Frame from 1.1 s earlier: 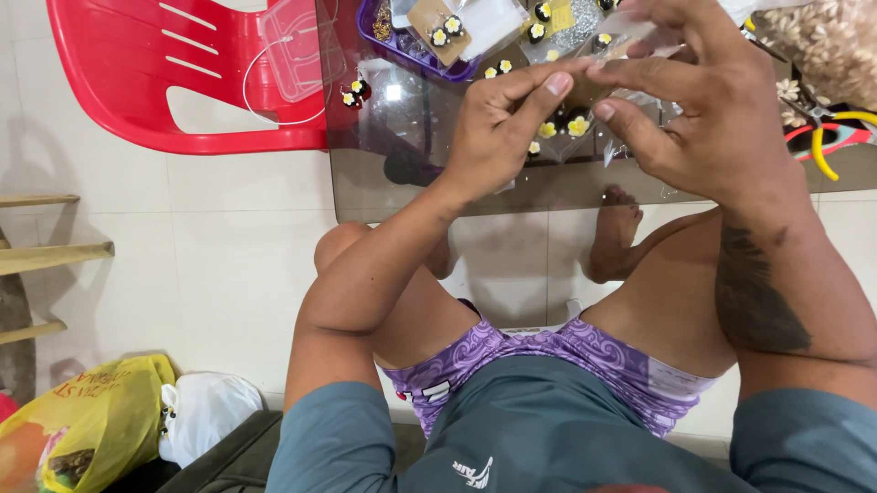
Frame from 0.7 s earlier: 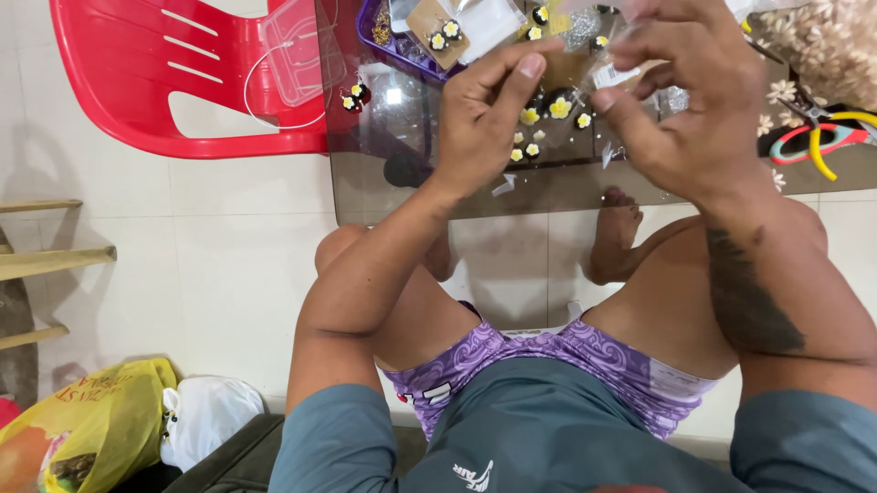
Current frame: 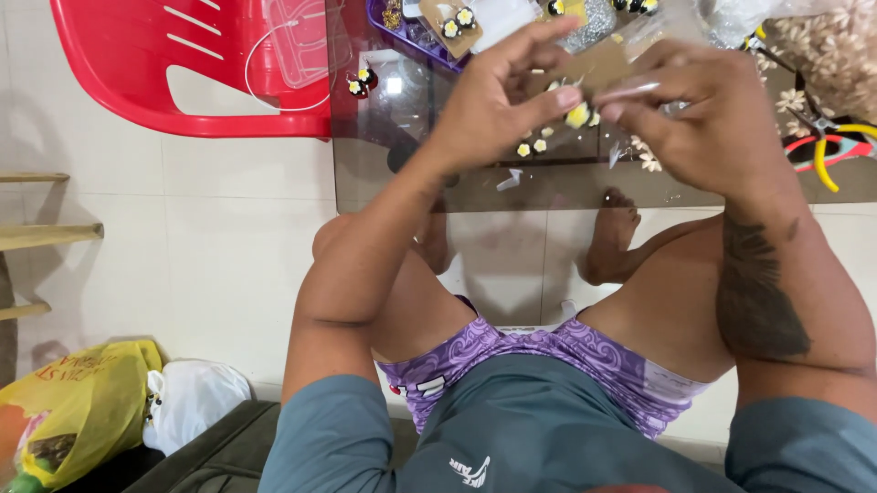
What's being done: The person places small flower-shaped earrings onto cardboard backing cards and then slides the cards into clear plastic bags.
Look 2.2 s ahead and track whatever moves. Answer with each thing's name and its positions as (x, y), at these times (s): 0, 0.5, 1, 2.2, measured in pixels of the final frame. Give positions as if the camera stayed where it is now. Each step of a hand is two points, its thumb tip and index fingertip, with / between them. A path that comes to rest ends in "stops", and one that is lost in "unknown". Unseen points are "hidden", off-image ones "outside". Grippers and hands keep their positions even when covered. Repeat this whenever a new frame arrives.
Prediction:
cardboard card with yellow flower earrings: (586, 82) (569, 72) (562, 62) (585, 33)
clear plastic bag: (636, 58) (622, 56) (619, 38) (639, 10)
left hand: (574, 98)/(576, 28) (561, 78)/(565, 70) (566, 73)/(565, 71) (567, 77)/(565, 45)
right hand: (601, 107)/(605, 101) (621, 94)/(589, 86) (611, 95)/(602, 68) (667, 24)/(702, 2)

